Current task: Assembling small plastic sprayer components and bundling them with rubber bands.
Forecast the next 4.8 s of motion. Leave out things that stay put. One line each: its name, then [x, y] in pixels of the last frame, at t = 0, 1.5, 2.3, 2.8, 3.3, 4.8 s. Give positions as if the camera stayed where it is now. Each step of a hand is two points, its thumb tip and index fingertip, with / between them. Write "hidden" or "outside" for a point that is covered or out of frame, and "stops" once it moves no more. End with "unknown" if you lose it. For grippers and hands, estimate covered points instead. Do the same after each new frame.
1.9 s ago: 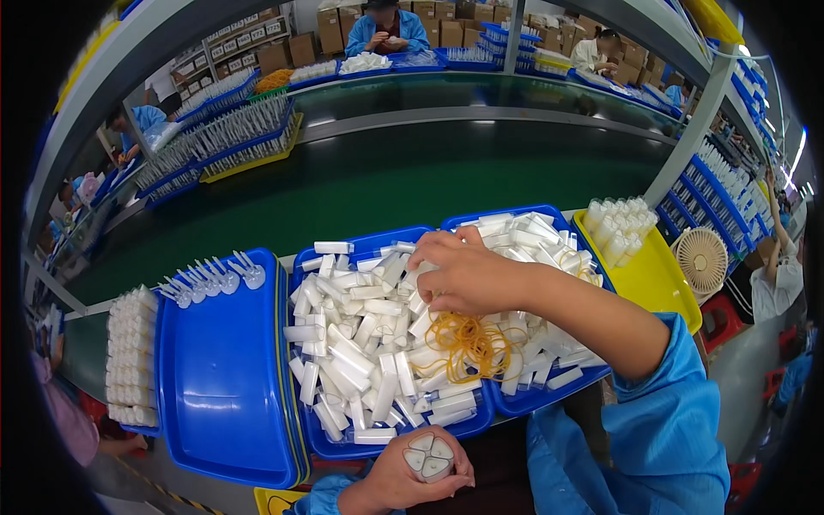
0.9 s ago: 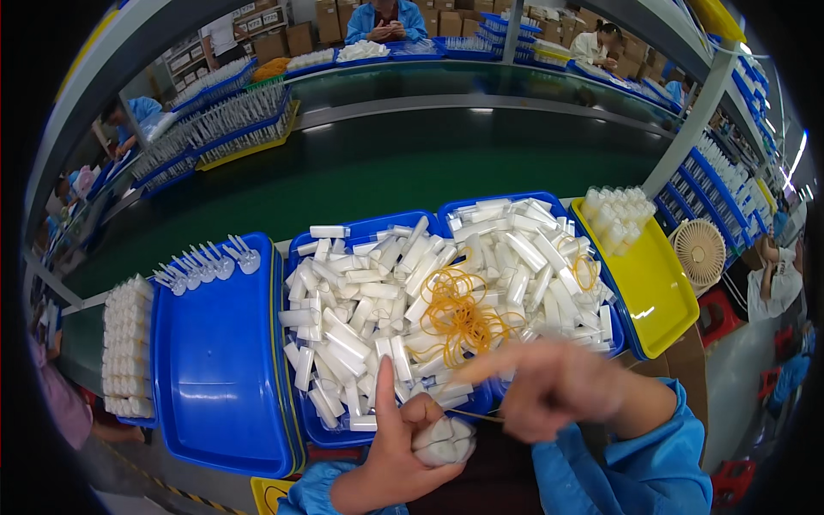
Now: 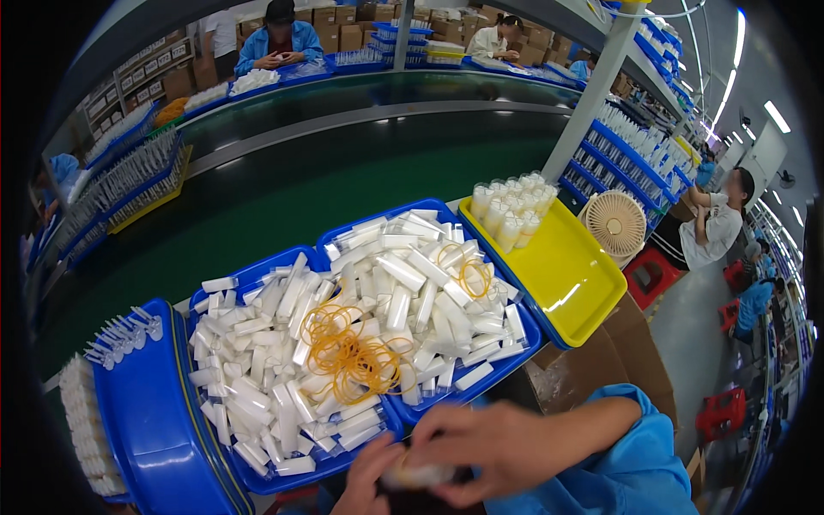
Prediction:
clear pronged plastic base: [152, 326] [142, 430] [259, 481] [317, 483] [338, 497] [316, 487]
white plastic wedge piece: hidden hidden hidden [312, 390] [348, 425] [328, 448]
left hand: outside/[393, 460] [158, 445]/[144, 438] [281, 485]/[249, 475] [335, 485]/[325, 483] [354, 505]/[349, 501] [326, 485]/[321, 485]
right hand: [443, 487]/[414, 464] [227, 326]/[212, 308] [243, 329]/[220, 310] [301, 361]/[282, 351] [349, 399]/[328, 389] [285, 389]/[248, 349]

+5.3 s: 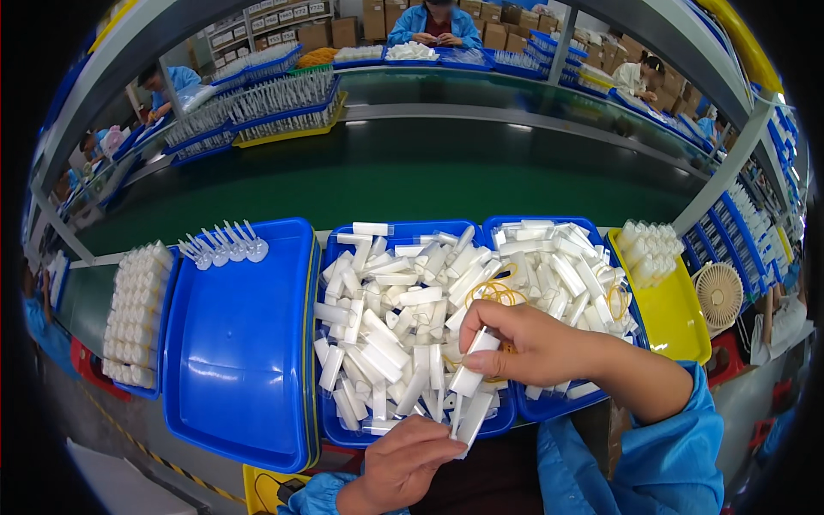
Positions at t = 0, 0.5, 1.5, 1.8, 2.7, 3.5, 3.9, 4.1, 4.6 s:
clear pronged plastic base: [455, 444] [449, 472] [447, 451] [456, 447] [399, 447] [416, 450] [443, 456] [455, 458] [473, 474]
white plastic wedge piece: [474, 363] [470, 444] [446, 415] [454, 414] hidden hidden hidden hidden hidden
white plastic wedge piece: hidden hidden [462, 351] [476, 367] [405, 410] [428, 413] [461, 421] [476, 425] [501, 445]
white plastic wedge piece: hidden hidden hidden hidden hidden hidden [447, 359] [464, 365] [504, 404]
left hand: [452, 447]/[460, 446] [447, 467]/[436, 461] [452, 461]/[451, 456] [458, 458]/[466, 456] [415, 449]/[387, 439] [425, 452]/[413, 448] [456, 468]/[444, 439] [470, 470]/[455, 458] [481, 484]/[474, 474]
right hand: [468, 367]/[466, 345] [464, 461]/[462, 434] [455, 339]/[438, 326] [469, 363]/[459, 349] [413, 338]/[393, 297] [425, 305]/[405, 284] [443, 384]/[417, 283] [456, 371]/[419, 319] [500, 377]/[501, 380]

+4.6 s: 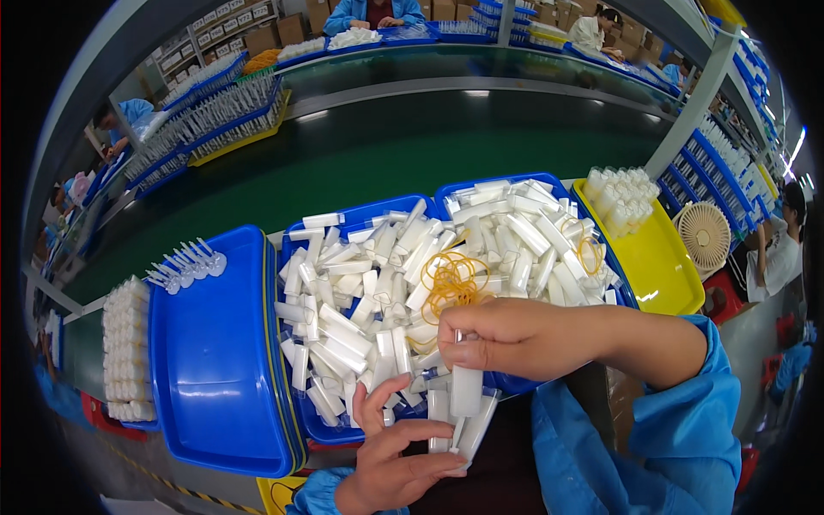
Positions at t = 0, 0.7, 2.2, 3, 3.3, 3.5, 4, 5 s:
clear pronged plastic base: [452, 461] [464, 465] [391, 433] [423, 471] [416, 430] [426, 444] [561, 371] hidden
white plastic wedge piece: [466, 386] [468, 443] hidden hidden hidden hidden hidden hidden
yellow rubber band: hidden hidden [436, 269] [492, 398] [452, 485] [498, 430] [557, 370] hidden
left hand: [463, 471]/[453, 461] [478, 478]/[383, 417] [438, 445]/[422, 426] [478, 476]/[459, 434] [460, 441]/[365, 342] [466, 435]/[336, 359] [489, 464]/[466, 390] [223, 302]/[222, 281]
right hand: [454, 359]/[461, 360] [466, 439]/[461, 431] [450, 263]/[457, 255] [592, 339]/[533, 372] outside [547, 421]/[520, 349] [575, 388]/[577, 342] [658, 190]/[664, 182]

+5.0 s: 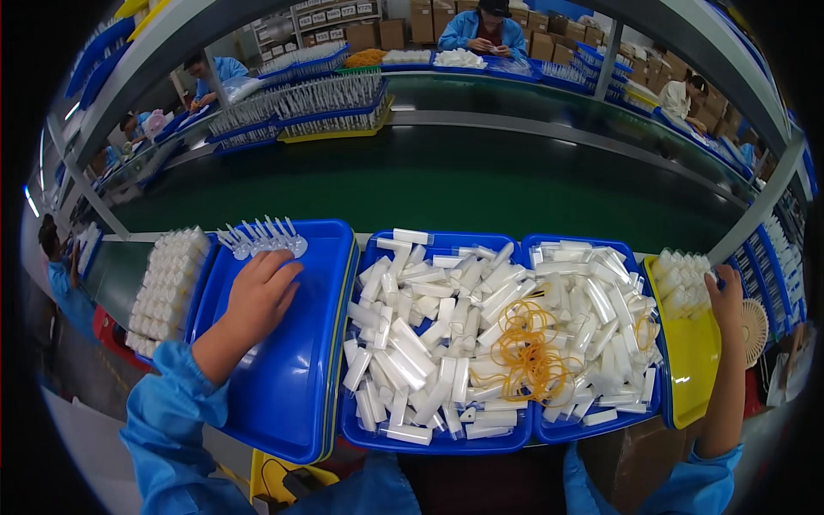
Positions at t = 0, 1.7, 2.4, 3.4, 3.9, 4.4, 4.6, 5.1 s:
clear pronged plastic base: [295, 243] [471, 466] [472, 464] [433, 470] [445, 463] [442, 457] [453, 472] [408, 456]
white plastic wedge piece: hidden [506, 377] [508, 393] [452, 433] [472, 432] [470, 432] [485, 458] [425, 416]
white plastic wedge piece: hidden hidden hidden hidden [476, 356] [480, 385] [487, 430] [405, 420]
left hand: [290, 285]/[296, 266] [472, 478]/[471, 474] [469, 469]/[473, 468] [441, 476]/[426, 461] [453, 465]/[451, 461] [453, 462]/[448, 463] [457, 483]/[456, 484] [423, 458]/[397, 449]
right hand: [712, 275]/[719, 267] [496, 355]/[482, 315] [508, 375]/[486, 331] [498, 279]/[477, 272] [475, 352]/[450, 312] [482, 390]/[480, 367] [489, 433]/[484, 413] [438, 352]/[404, 339]

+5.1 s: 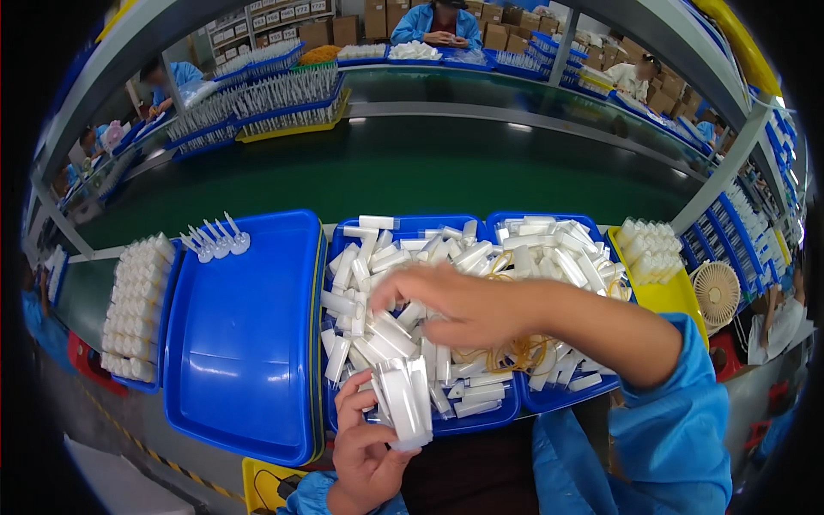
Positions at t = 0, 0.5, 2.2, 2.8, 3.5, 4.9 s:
clear pronged plastic base: [409, 440] [420, 449] [433, 451] [393, 444] [415, 440] [493, 463]
white plastic wedge piece: [399, 403] [441, 415] hidden hidden hidden hidden
white plastic wedge piece: hidden hidden [455, 408] [390, 401] [414, 397] hidden
white plastic wedge piece: hidden hidden hidden hidden [388, 277] [510, 420]
left hand: [424, 441]/[395, 435] [420, 454]/[409, 446] [434, 452]/[421, 445] [406, 446]/[383, 435] [432, 448]/[411, 441] [492, 476]/[494, 456]
right hand: [425, 330]/[390, 320] [411, 280]/[403, 273] [459, 387]/[434, 371] [353, 343]/[343, 320] [396, 288]/[383, 268] [509, 417]/[479, 382]

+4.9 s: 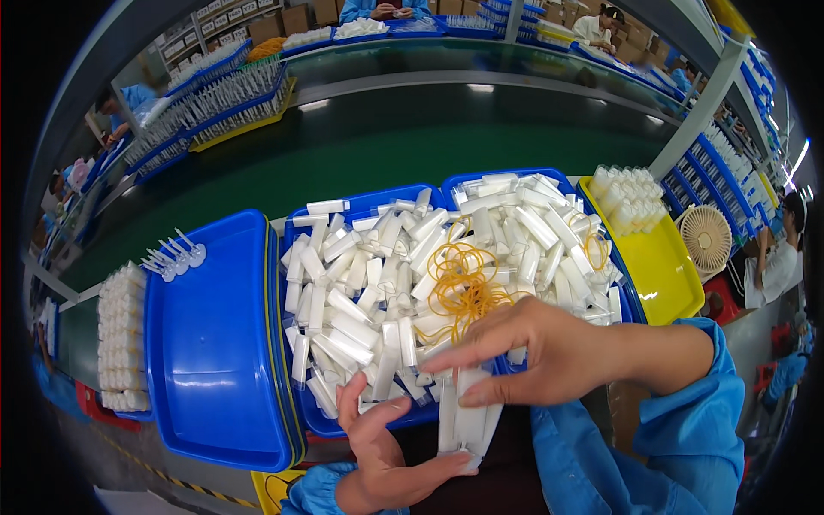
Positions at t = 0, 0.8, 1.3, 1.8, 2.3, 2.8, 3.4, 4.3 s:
clear pronged plastic base: [461, 457] [431, 452] [408, 442] [396, 422] [393, 423] [373, 412] [361, 415] [429, 447]
yellow rubber band: hidden hidden hidden hidden hidden hidden [427, 330] [508, 414]
left hand: [469, 466]/[460, 449] [473, 491]/[467, 455] [458, 471]/[445, 448] [448, 426]/[431, 414] [444, 426]/[424, 415] [429, 414]/[400, 401] [416, 406]/[386, 390] [470, 438]/[400, 371]
right hand: [470, 406]/[430, 370] [461, 323]/[448, 301] [462, 280]/[470, 273] [462, 306]/[468, 289] [428, 284]/[422, 278] [426, 292]/[425, 284] [438, 322]/[444, 313] [556, 410]/[524, 356]

